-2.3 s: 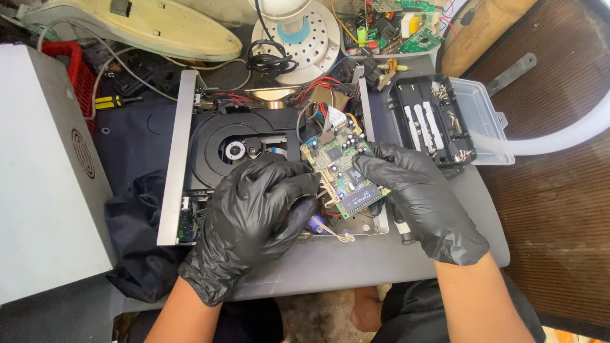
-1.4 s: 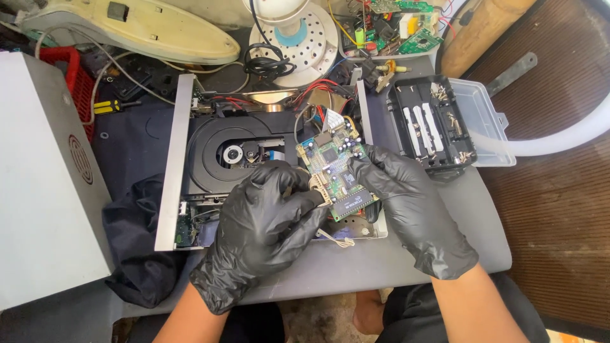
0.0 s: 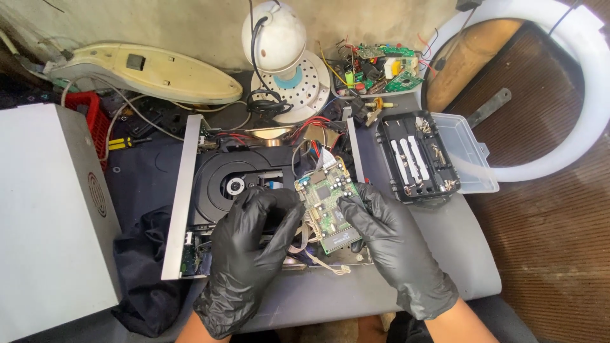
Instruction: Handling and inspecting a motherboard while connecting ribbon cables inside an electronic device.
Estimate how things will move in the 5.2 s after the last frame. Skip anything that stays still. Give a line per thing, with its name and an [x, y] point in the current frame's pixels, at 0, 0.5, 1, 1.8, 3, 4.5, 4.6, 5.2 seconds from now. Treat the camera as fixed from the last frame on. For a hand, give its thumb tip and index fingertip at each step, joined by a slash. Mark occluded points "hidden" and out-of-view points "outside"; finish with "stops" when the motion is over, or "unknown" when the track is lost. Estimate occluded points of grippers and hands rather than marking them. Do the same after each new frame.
left hand: [293, 212]/[292, 199] [308, 246]/[309, 229] [301, 248]/[308, 231] [300, 239]/[313, 234] [301, 245]/[311, 239] [306, 235]/[314, 228] [307, 234]/[316, 228] [303, 230]/[308, 225]
right hand: [343, 203]/[331, 194] [340, 207]/[328, 189] [339, 208]/[331, 198] [336, 206]/[327, 200] [335, 202]/[326, 175] [321, 223]/[316, 188] [320, 222]/[315, 186] [323, 220]/[316, 199]

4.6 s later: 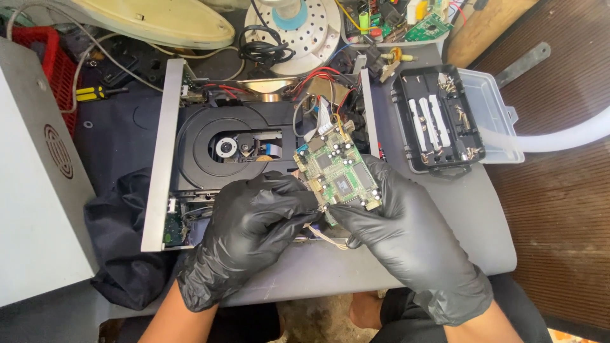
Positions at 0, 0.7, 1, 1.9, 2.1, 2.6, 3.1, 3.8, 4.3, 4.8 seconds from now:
green motherboard: [337, 175] [336, 172] [335, 176] [335, 177] [337, 177] [342, 169] [349, 170] [340, 178] [334, 187] [338, 199]
beige ribbon cable with connector: hidden hidden hidden hidden [304, 217] [311, 202] [320, 212] [318, 206] [299, 235] [288, 246]
left hand: [305, 211]/[315, 204] [301, 207]/[306, 200] [302, 212]/[310, 202] [301, 221]/[309, 204] [295, 202]/[295, 194] [304, 222]/[301, 213] [309, 211]/[300, 196] [313, 204]/[308, 194] [279, 208]/[277, 191] [309, 216]/[302, 209]
right hand: [322, 198]/[316, 154] [325, 196]/[317, 171] [325, 202]/[319, 170] [324, 204]/[316, 165] [328, 200]/[316, 169] [352, 197]/[347, 167] [362, 194]/[350, 149] [357, 198]/[339, 175] [349, 205]/[330, 168] [333, 202]/[321, 195]

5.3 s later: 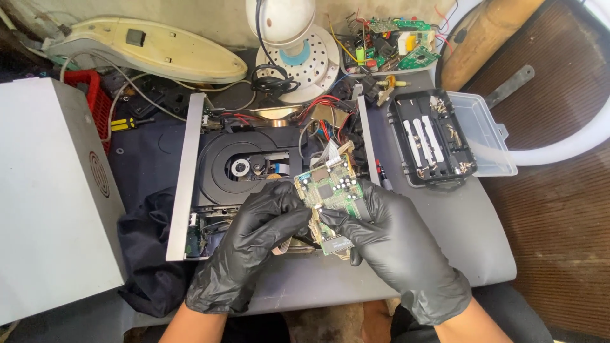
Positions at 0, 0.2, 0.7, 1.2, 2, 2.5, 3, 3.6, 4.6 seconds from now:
green motherboard: [334, 205] [335, 203] [332, 204] [331, 205] [340, 200] [344, 193] [341, 196] [338, 198] [329, 200]
beige ribbon cable with connector: [311, 232] [314, 230] [313, 229] [312, 227] [306, 222] [309, 220] [315, 217] [307, 228] hidden
left hand: [306, 212]/[300, 214] [301, 196]/[284, 228] [305, 216]/[303, 198] [297, 201]/[295, 223] [286, 194]/[299, 201] [307, 212]/[300, 196] [318, 217]/[307, 201] [310, 206]/[301, 187] [330, 218]/[316, 151]
right hand: [325, 215]/[320, 202] [330, 213]/[323, 200] [325, 214]/[319, 198] [320, 215]/[312, 188] [350, 195]/[334, 191] [367, 195]/[343, 183] [377, 194]/[353, 177] [355, 196]/[345, 171] [352, 211]/[334, 189]

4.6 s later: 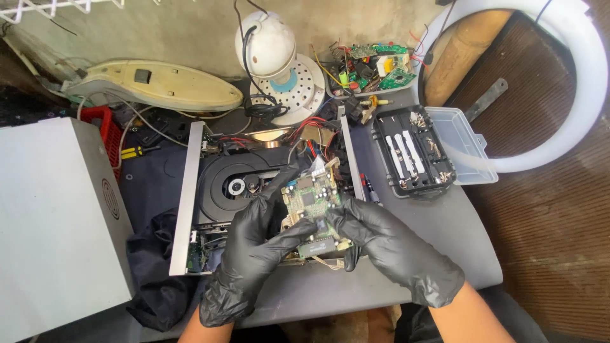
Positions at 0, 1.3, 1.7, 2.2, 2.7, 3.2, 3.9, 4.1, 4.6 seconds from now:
left hand: [314, 226]/[299, 168] [316, 211]/[306, 183] [311, 208]/[302, 186] [312, 208]/[298, 184] [315, 207]/[302, 187] [314, 208]/[299, 186] [311, 210]/[300, 188] stops
right hand: [340, 221]/[324, 201] [342, 201]/[342, 190] [340, 206]/[337, 177] [342, 192]/[332, 185] [342, 188]/[330, 172] stops

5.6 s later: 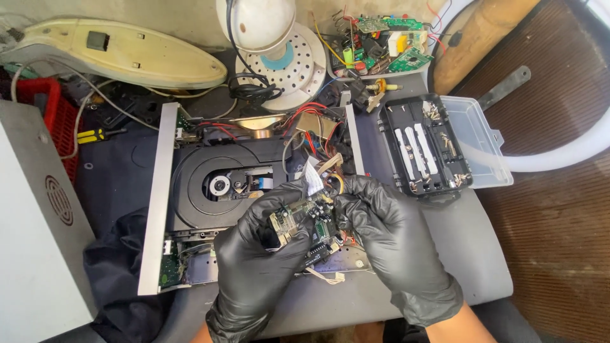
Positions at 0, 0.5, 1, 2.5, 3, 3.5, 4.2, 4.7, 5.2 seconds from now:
green motherboard: [306, 227] [308, 225] [305, 228] [302, 223] [300, 225] [300, 221] [292, 221] [300, 224] [333, 209]
yellow and black wire with connector: [338, 179] [337, 175] [332, 179] [337, 185] [336, 184] [335, 180] [351, 179] stops
left hand: [305, 223]/[295, 196] [313, 223]/[283, 203] [308, 221]/[295, 205] [306, 221]/[293, 192] [308, 222]/[295, 193] [304, 218]/[295, 188] [292, 212]/[268, 184] [279, 219]/[274, 185] [292, 233]/[282, 199]
right hand: [346, 202]/[332, 187] [352, 203]/[363, 191] [364, 216]/[333, 177] [375, 213]/[346, 184] [354, 211]/[341, 190] [369, 186]/[367, 165] [356, 227]/[345, 205] [316, 240]/[305, 213] [345, 213]/[345, 198]

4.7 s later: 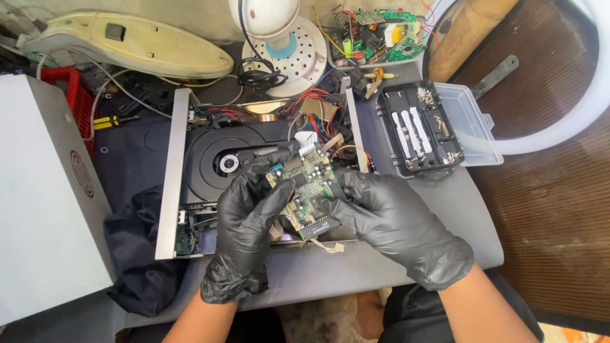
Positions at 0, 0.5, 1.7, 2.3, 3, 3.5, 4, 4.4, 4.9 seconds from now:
green motherboard: [307, 192] [336, 181] [336, 192] [340, 179] [341, 177] [336, 178] [332, 182] [327, 186] [325, 192]
beige ribbon cable with connector: hidden [304, 214] [302, 231] [318, 214] [318, 198] [312, 200] [304, 204] [309, 204] [304, 212]
left hand: [288, 187]/[282, 158] [300, 197]/[290, 166] [307, 220]/[305, 212] [302, 213]/[310, 200] [319, 211]/[311, 198] [310, 214]/[310, 202] [313, 222]/[298, 206] [309, 219]/[305, 208] [287, 209]/[292, 210]
right hand: [322, 205]/[311, 184] [348, 184]/[348, 171] [338, 204]/[334, 173] [342, 190]/[339, 154] [342, 188]/[341, 156] [339, 190]/[348, 159] [337, 196]/[346, 167] [339, 197]/[349, 168] [330, 203]/[330, 181]

